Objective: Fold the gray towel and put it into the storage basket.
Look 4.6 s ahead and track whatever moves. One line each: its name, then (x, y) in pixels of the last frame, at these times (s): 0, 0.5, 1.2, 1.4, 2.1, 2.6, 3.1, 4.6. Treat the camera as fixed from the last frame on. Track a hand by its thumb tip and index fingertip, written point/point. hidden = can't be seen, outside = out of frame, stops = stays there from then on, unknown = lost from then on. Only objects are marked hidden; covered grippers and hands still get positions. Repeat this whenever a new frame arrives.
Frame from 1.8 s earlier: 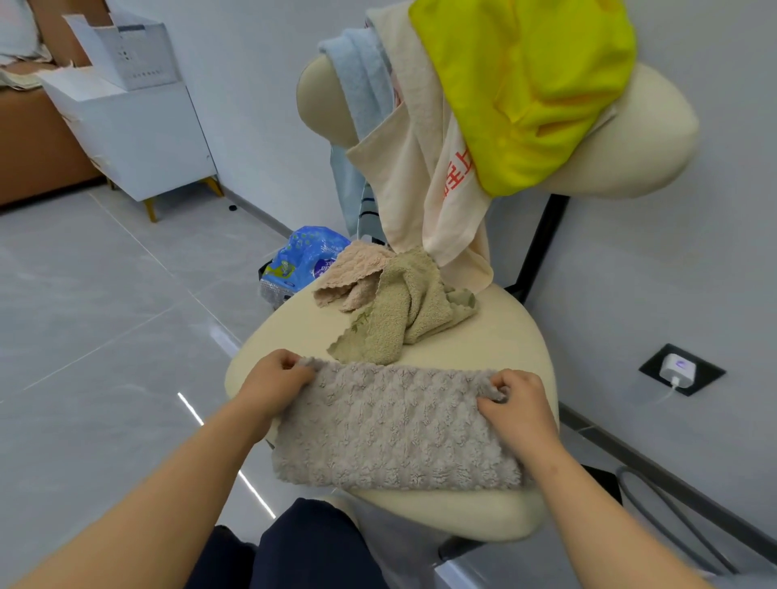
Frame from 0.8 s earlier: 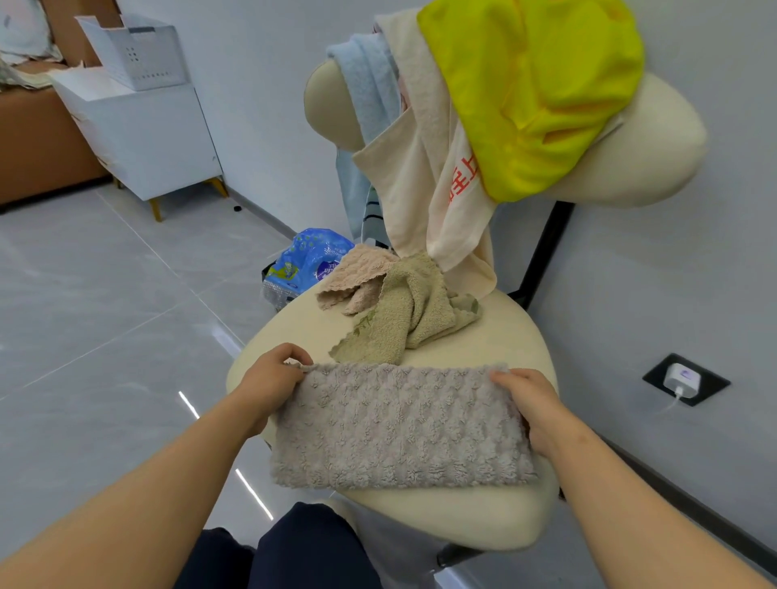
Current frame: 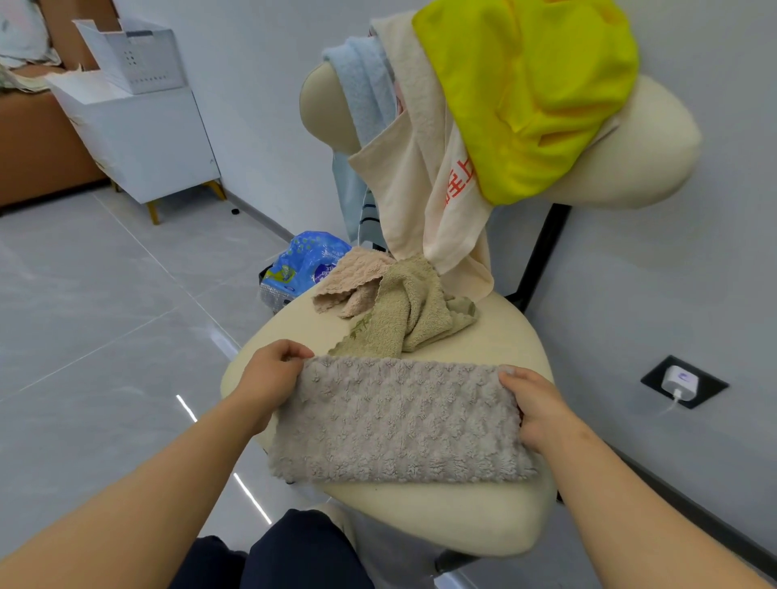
gray textured towel: (403, 419) (405, 420) (377, 415) (335, 421) (335, 417) (336, 412) (341, 415) (263, 262)
left hand: (295, 358)/(313, 357) (420, 437)/(410, 377) (325, 360)/(342, 360) (280, 350)/(310, 375) (291, 376)/(293, 349) (315, 413)/(317, 369) (324, 412)/(288, 380) (227, 241)/(226, 249)
right hand: (493, 376)/(489, 373) (472, 397)/(490, 404) (404, 342)/(404, 340) (339, 343)/(335, 369) (378, 374)/(371, 363) (347, 419)/(358, 369) (346, 421)/(406, 376) (296, 256)/(299, 227)

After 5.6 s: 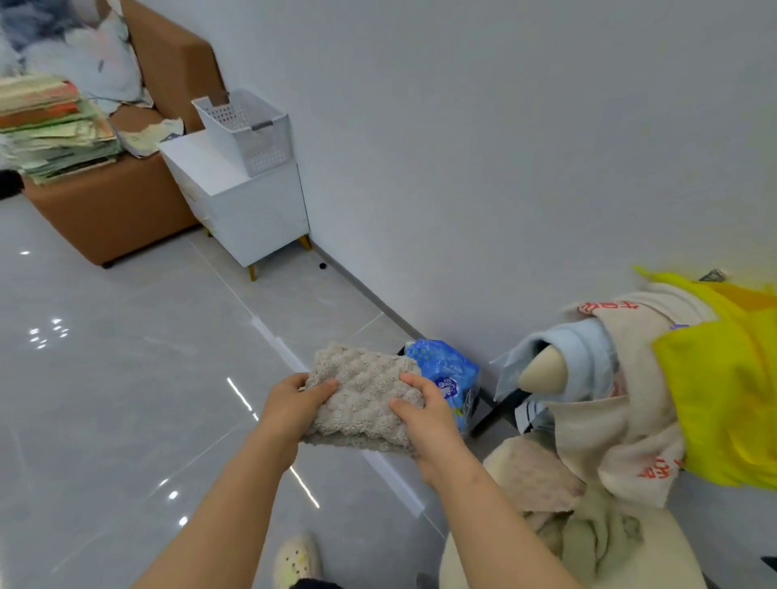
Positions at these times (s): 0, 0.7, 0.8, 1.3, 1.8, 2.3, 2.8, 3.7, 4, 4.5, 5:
gray textured towel: (362, 397) (259, 216) (256, 189) (214, 123) (221, 94) (245, 112) (262, 149) (264, 149) (264, 153) (263, 149) (239, 110)
left hand: (337, 375)/(331, 375) (241, 201)/(239, 210) (238, 176)/(235, 184) (201, 112)/(201, 115) (210, 82)/(210, 88) (238, 110)/(231, 103) (253, 143)/(255, 147) (255, 144)/(263, 142) (240, 145)/(255, 143) (242, 144)/(254, 145) (236, 98)/(239, 98)
right hand: (386, 401)/(391, 375) (280, 213)/(283, 201) (276, 188)/(278, 175) (232, 129)/(231, 116) (235, 94)/(234, 90) (253, 110)/(252, 111) (254, 141)/(265, 151) (253, 146)/(266, 143) (247, 151)/(258, 147) (245, 143)/(257, 145) (242, 101)/(252, 105)

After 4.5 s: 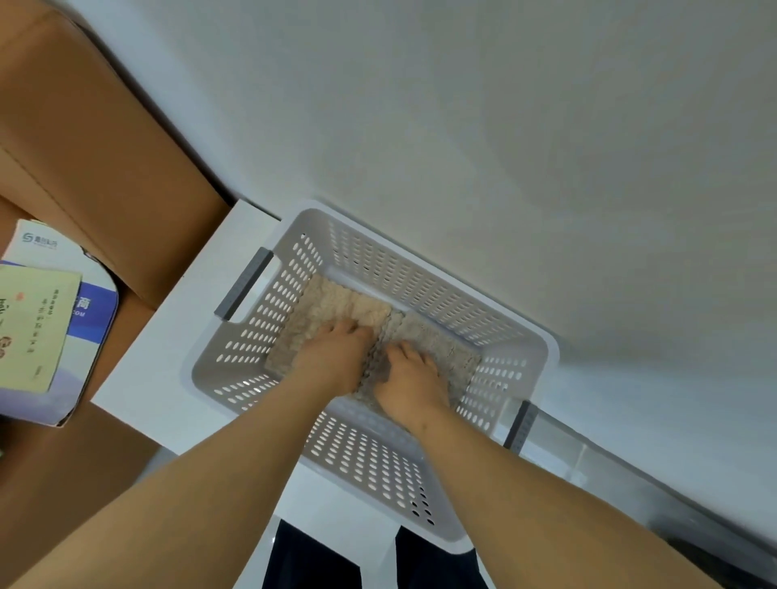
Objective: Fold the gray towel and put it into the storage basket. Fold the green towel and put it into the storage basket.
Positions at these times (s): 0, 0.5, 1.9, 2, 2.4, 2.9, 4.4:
gray textured towel: (419, 362) (431, 425) hidden hidden hidden hidden hidden
left hand: (353, 357)/(368, 326) (403, 383)/(384, 337) outside outside outside outside outside
right hand: (378, 375)/(386, 336) (443, 401)/(443, 357) unknown

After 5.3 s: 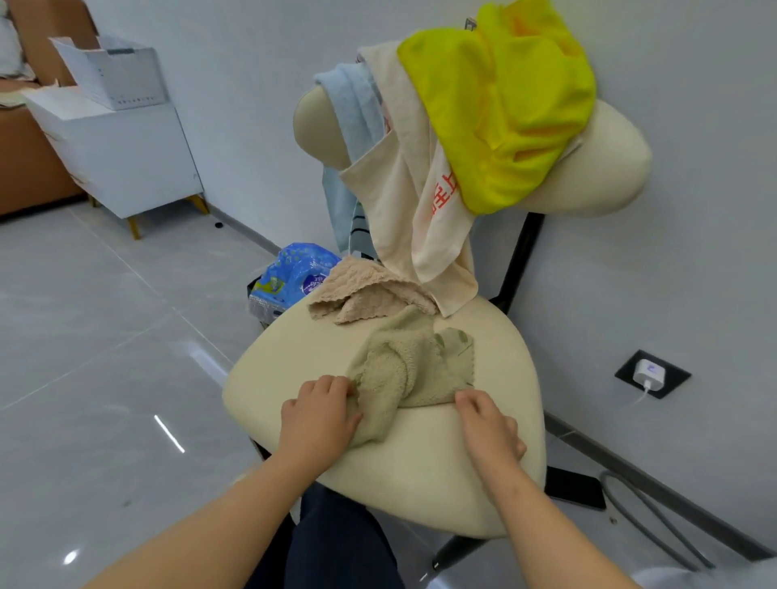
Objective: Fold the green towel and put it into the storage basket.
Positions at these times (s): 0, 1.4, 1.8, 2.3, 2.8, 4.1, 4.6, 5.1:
green floral towel: (407, 367) (424, 392) (395, 395) (375, 403) (382, 403) (413, 403) (413, 398) (411, 388)
left hand: (359, 403)/(351, 388) (393, 386)/(397, 394) (381, 367)/(370, 373) (358, 346)/(329, 332) (305, 368)/(302, 344) (384, 493)/(380, 434) (329, 474)/(354, 454) (294, 407)/(306, 408)
right hand: (461, 392)/(448, 394) (433, 386)/(445, 374) (417, 386)/(411, 384) (445, 377)/(444, 352) (446, 395)/(453, 411) (413, 502)/(427, 461) (469, 480)/(447, 447) (524, 441)/(514, 420)

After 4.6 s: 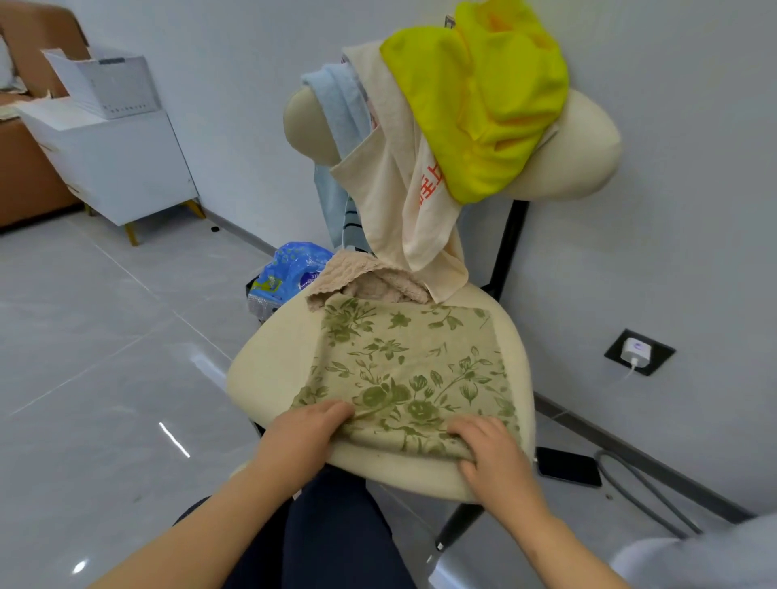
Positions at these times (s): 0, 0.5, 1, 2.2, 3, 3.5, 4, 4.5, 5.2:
green floral towel: (408, 379) (404, 369) (392, 418) (395, 401) (393, 391) (393, 388) (393, 367) (398, 364) (387, 358)
left hand: (330, 451)/(353, 432) (294, 388)/(305, 387) (286, 390)/(291, 406) (312, 351)/(302, 355) (299, 331)/(297, 338) (309, 333)/(291, 311) (374, 361)/(359, 330) (407, 366)/(402, 340) (372, 330)/(374, 318)
right hand: (463, 452)/(441, 423) (512, 413)/(502, 393) (501, 395)/(504, 409) (487, 364)/(493, 362) (488, 349)/(492, 358) (486, 340)/(501, 333) (405, 360)/(417, 334) (470, 376)/(506, 362) (447, 323)/(457, 324)

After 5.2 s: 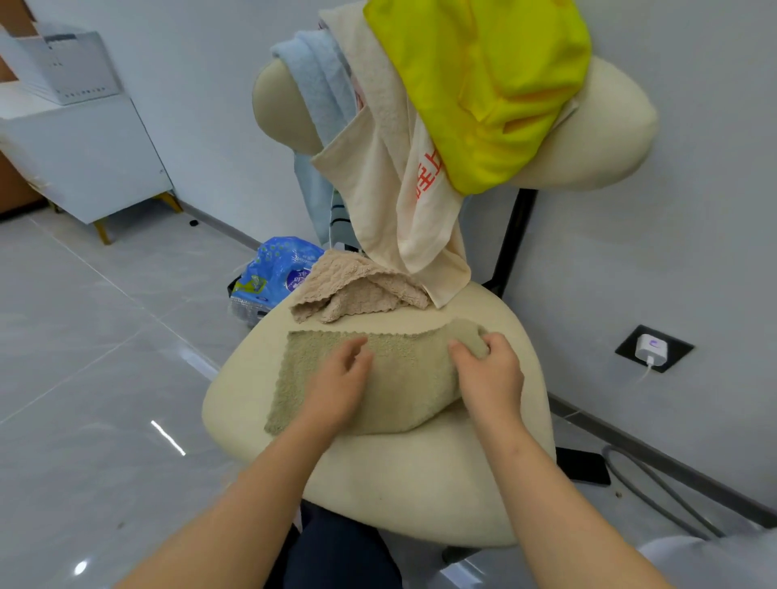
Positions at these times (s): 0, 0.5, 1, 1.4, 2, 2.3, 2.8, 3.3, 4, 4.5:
green floral towel: (386, 379) (346, 382) (331, 380) (336, 381) (335, 378) (335, 380) (339, 407) (352, 437) (307, 334) (183, 130)
left hand: (368, 348)/(369, 332) (315, 355)/(310, 336) (306, 388)/(303, 357) (307, 400)/(308, 342) (332, 381)/(325, 345) (335, 381)/(315, 347) (323, 414)/(268, 408) (336, 426)/(327, 428) (279, 305)/(280, 309) (143, 97)/(150, 119)
right hand: (454, 337)/(465, 337) (388, 370)/(392, 366) (362, 391)/(380, 362) (375, 398)/(382, 359) (337, 381)/(353, 345) (347, 391)/(359, 349) (389, 439)/(406, 395) (379, 428)/(381, 426) (347, 325)/(341, 325) (251, 121)/(242, 108)

